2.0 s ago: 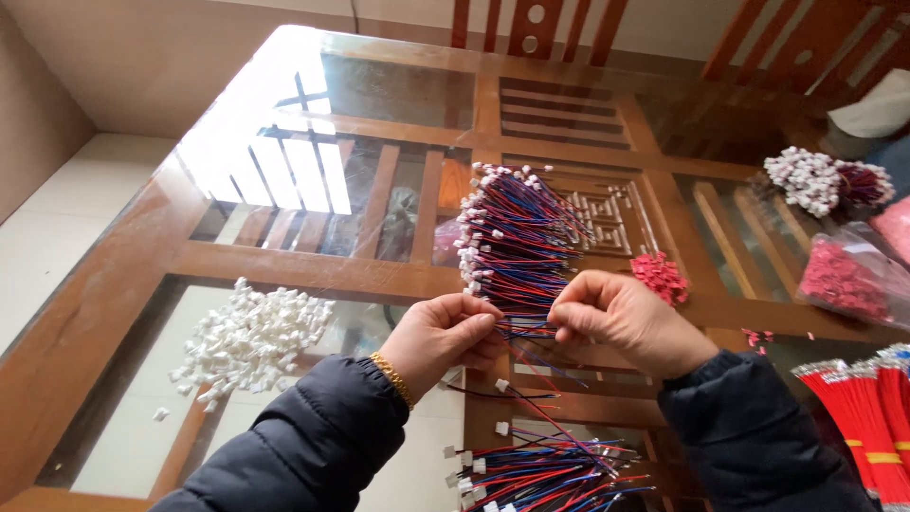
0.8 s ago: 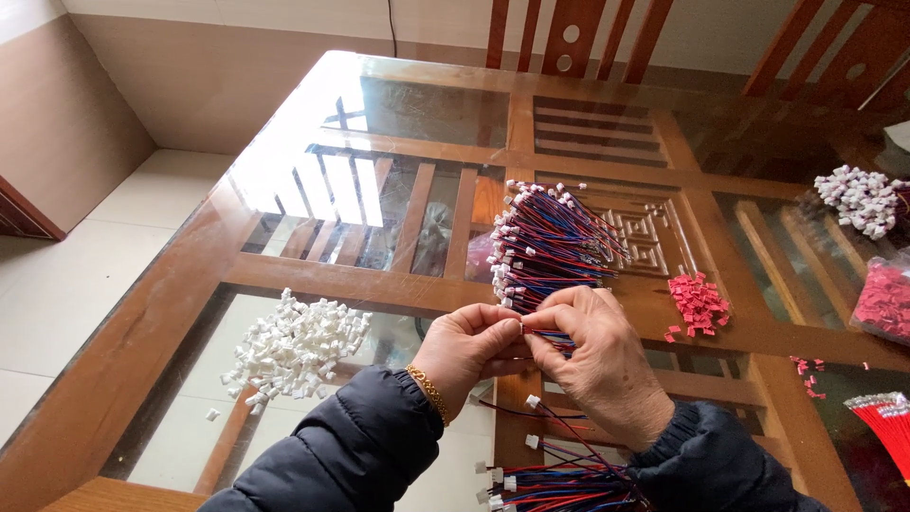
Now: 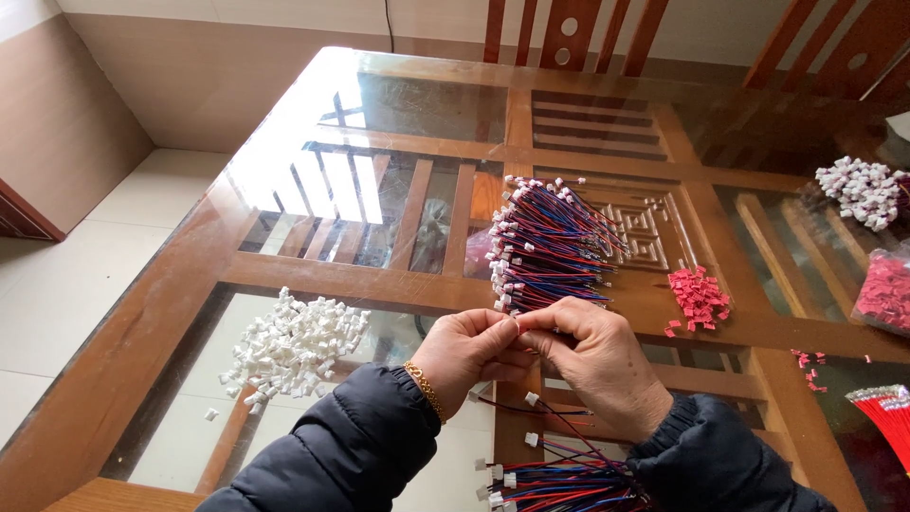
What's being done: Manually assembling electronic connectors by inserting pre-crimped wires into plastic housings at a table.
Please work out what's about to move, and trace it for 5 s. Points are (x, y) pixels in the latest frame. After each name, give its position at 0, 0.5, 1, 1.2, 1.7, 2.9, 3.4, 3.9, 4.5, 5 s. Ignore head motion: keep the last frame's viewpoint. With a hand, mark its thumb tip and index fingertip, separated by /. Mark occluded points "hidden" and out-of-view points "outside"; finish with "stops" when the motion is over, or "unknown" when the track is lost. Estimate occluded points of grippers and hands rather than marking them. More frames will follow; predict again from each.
three-wire lead with white connector: (537, 336) (536, 335) (537, 336) (536, 340) (535, 354) (537, 344) (542, 343) (549, 340) hidden hidden
three-wire lead with white connector: (573, 430) (573, 430) (573, 430) (573, 430) (573, 430) (573, 430) (573, 430) (570, 430) (546, 342) (550, 368)
left hand: (517, 323)/(523, 336) (518, 324)/(524, 337) (518, 326)/(527, 337) (523, 334)/(526, 341) (531, 353)/(529, 362) (527, 337)/(528, 349) (525, 332)/(529, 348) (521, 326)/(517, 321) (529, 346)/(533, 333) (525, 340)/(529, 335)
right hand: (523, 338)/(515, 330) (521, 337)/(518, 328) (525, 336)/(520, 335) (528, 343)/(517, 340) (538, 353)/(534, 366) (536, 345)/(523, 343) (534, 344)/(522, 339) (542, 402)/(563, 394) (535, 365)/(547, 360) (675, 328)/(679, 328)

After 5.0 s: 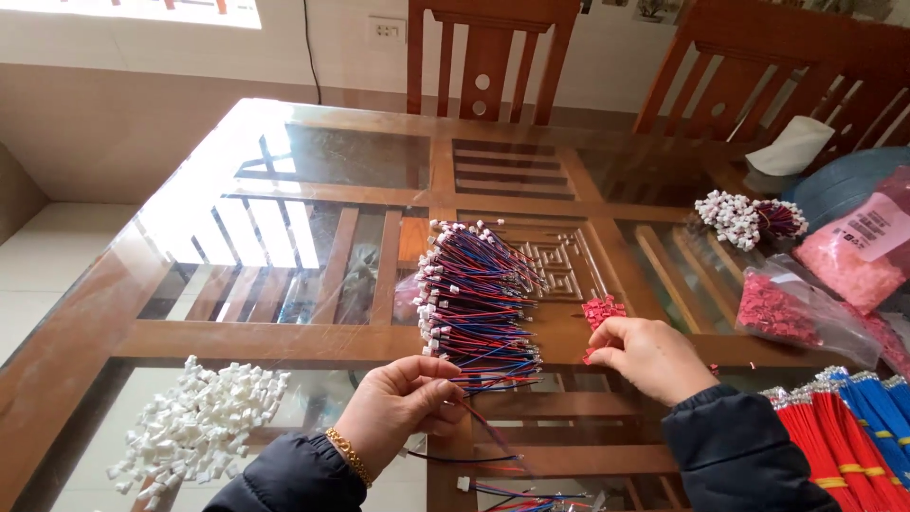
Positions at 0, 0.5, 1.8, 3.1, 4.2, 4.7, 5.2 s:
three-wire lead with white connector: (473, 412) (474, 419) (469, 392) (478, 389) (473, 387) (463, 394) (471, 414)
small red plastic clip: (587, 356) (576, 344) (452, 385) (458, 388) (457, 385) hidden hidden
left hand: (452, 384)/(455, 379) (452, 386)/(463, 384) (450, 378)/(452, 369) (453, 384)/(451, 382) (449, 382)/(450, 372) (454, 388)/(456, 397) (468, 408)/(461, 422)
right hand: (590, 356)/(594, 356) (579, 349)/(586, 356) (458, 391)/(461, 394) (458, 393)/(450, 370) (459, 396)/(453, 386) (459, 398)/(446, 392) (467, 418)/(460, 421)

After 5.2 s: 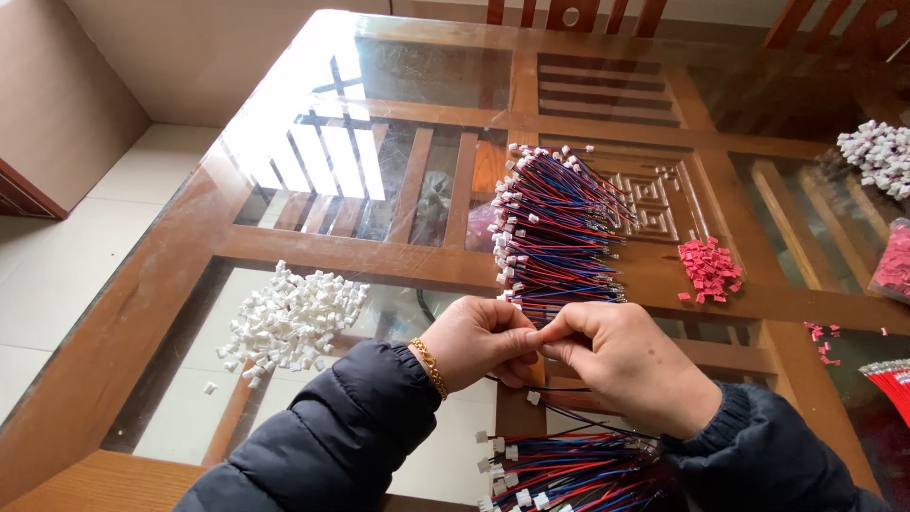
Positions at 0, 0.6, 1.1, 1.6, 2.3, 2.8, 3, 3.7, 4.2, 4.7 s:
three-wire lead with white connector: (549, 341) (545, 339) (543, 337) (542, 331) (569, 320) hidden hidden hidden hidden hidden
three-wire lead with white connector: (540, 388) (540, 388) (540, 388) (540, 388) (526, 386) (549, 322) (569, 336) (570, 329) (544, 311) (553, 308)
left hand: (543, 336)/(535, 349) (539, 333)/(532, 347) (537, 332)/(530, 346) (538, 323)/(532, 340) (526, 300)/(515, 286) (530, 311)/(532, 303) (528, 305)/(531, 302) (528, 304)/(528, 305) (521, 295)/(519, 294) (522, 298)/(519, 293)
right hand: (543, 345)/(535, 348) (545, 337)/(544, 348) (545, 337)/(540, 348) (539, 329)/(531, 334) (505, 391)/(519, 374) (550, 328)/(555, 329) (659, 281)/(653, 274) (672, 274)/(673, 292) (535, 319)/(524, 308) (525, 311)/(528, 303)

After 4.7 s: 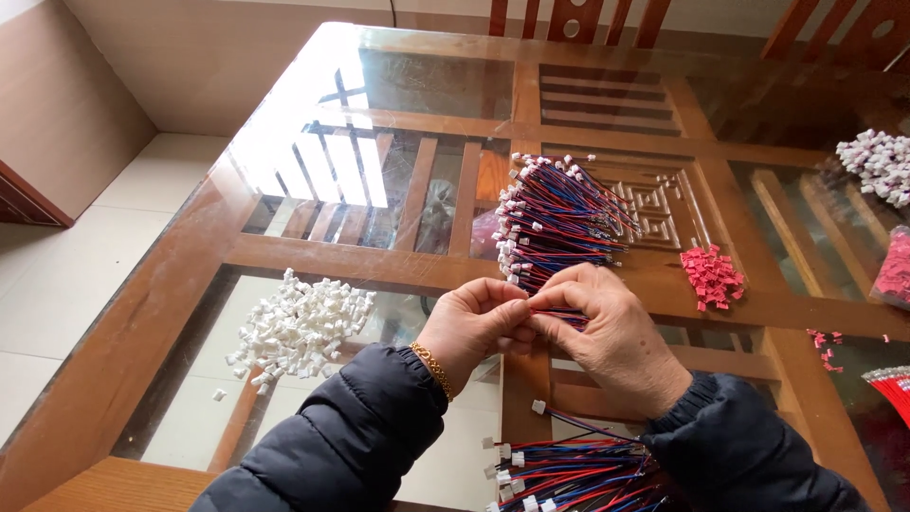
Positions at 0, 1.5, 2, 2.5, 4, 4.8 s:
three-wire lead with white connector: (557, 314) (549, 328) (545, 332) (548, 331) hidden hidden
three-wire lead with white connector: (590, 428) (590, 428) (590, 428) (590, 428) (548, 332) (580, 333)
left hand: (526, 305)/(523, 301) (532, 325)/(537, 326) (538, 328)/(542, 329) (537, 329)/(542, 327) (540, 325)/(543, 334) (537, 326)/(540, 315)
right hand: (529, 318)/(532, 310) (532, 337)/(535, 335) (529, 339)/(532, 338) (535, 333)/(536, 335) (549, 334)/(553, 330) (701, 300)/(701, 309)

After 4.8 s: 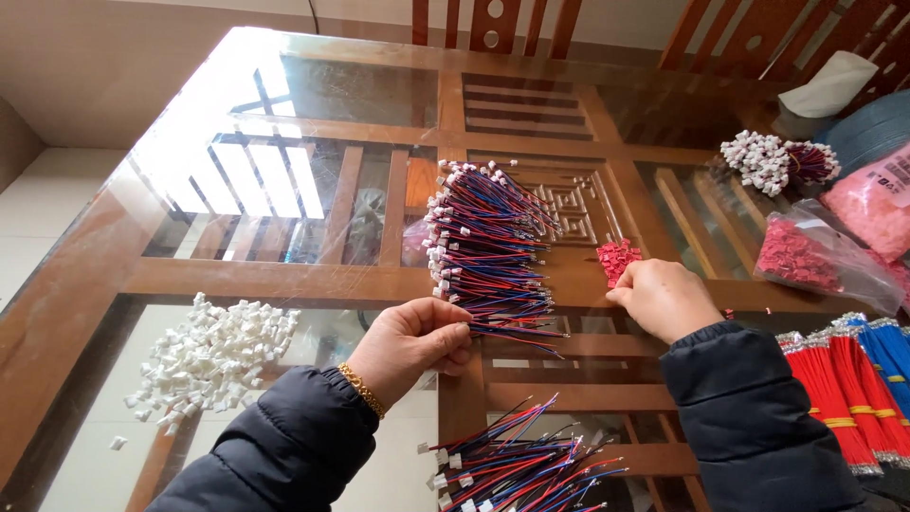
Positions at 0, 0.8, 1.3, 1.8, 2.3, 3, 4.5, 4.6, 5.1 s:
three-wire lead with white connector: (509, 333) (472, 328) (483, 317) (481, 318) (479, 321) (475, 326) (489, 329) (493, 331) hidden
bunch of wire leads with white connectors: (515, 466) (515, 466) (515, 466) (515, 466) (515, 466) (515, 466) (515, 466) (512, 497) (539, 490)
small red plastic clip: (610, 294) (463, 322) (463, 318) (460, 314) (456, 315) hidden hidden hidden hidden
left hand: (468, 330)/(471, 319) (461, 322)/(465, 310) (455, 315)/(461, 303) (453, 307)/(461, 305) (459, 317)/(465, 322) (461, 323)/(465, 326) (461, 324)/(453, 293) (459, 322)/(451, 288) (463, 318)/(478, 318)
right hand: (617, 291)/(618, 299) (476, 316)/(459, 322) (466, 323)/(453, 306) (464, 322)/(450, 296) (460, 324)/(446, 307) (462, 323)/(455, 325) (462, 453)/(461, 417) (466, 489)/(476, 427) (481, 368)/(484, 370)

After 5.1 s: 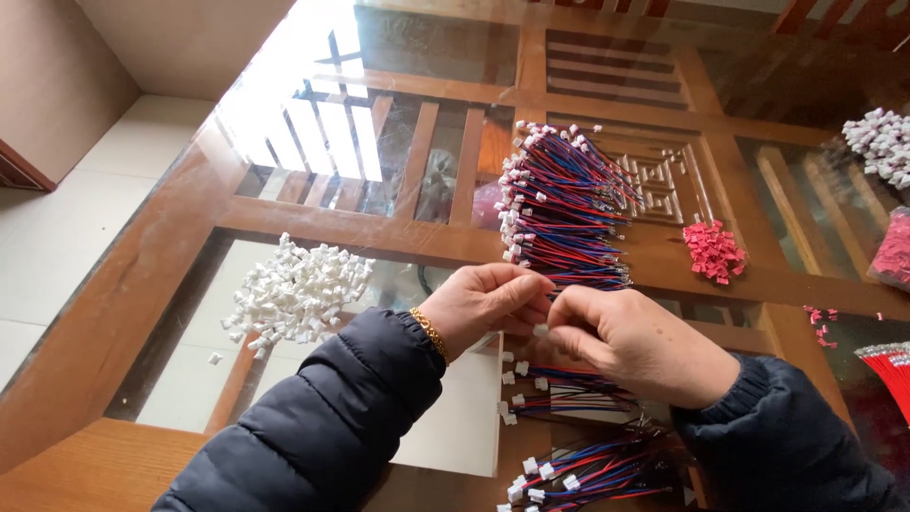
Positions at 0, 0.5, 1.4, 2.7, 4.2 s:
three-wire lead with white connector: (560, 316) (581, 303) (579, 303) (558, 298) (559, 294)
small red plastic clip: hidden hidden (681, 281) (549, 297) (540, 290)
left hand: (537, 282)/(551, 285) (535, 306)/(540, 286) (534, 289)/(541, 284) stops
right hand: (552, 334)/(555, 337) (652, 261)/(637, 258) (687, 279)/(680, 281) (551, 307)/(539, 294) (538, 297)/(532, 288)

